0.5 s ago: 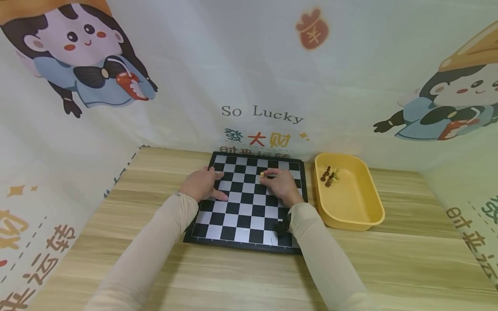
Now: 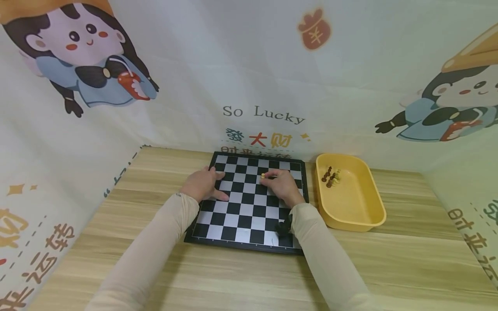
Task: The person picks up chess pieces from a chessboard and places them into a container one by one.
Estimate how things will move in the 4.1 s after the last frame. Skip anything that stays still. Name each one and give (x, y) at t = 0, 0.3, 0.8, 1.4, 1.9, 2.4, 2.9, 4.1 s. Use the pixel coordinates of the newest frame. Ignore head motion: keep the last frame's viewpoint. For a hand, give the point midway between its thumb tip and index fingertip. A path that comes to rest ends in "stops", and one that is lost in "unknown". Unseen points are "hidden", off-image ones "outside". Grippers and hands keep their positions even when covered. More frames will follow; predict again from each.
light gold chess piece: (263, 176) (264, 175) (263, 176) (273, 168) (300, 158) (333, 154) (343, 164) (342, 177)
right hand: (254, 177) (255, 177) (255, 177) (264, 169) (290, 160) (318, 155) (329, 162) (333, 176)

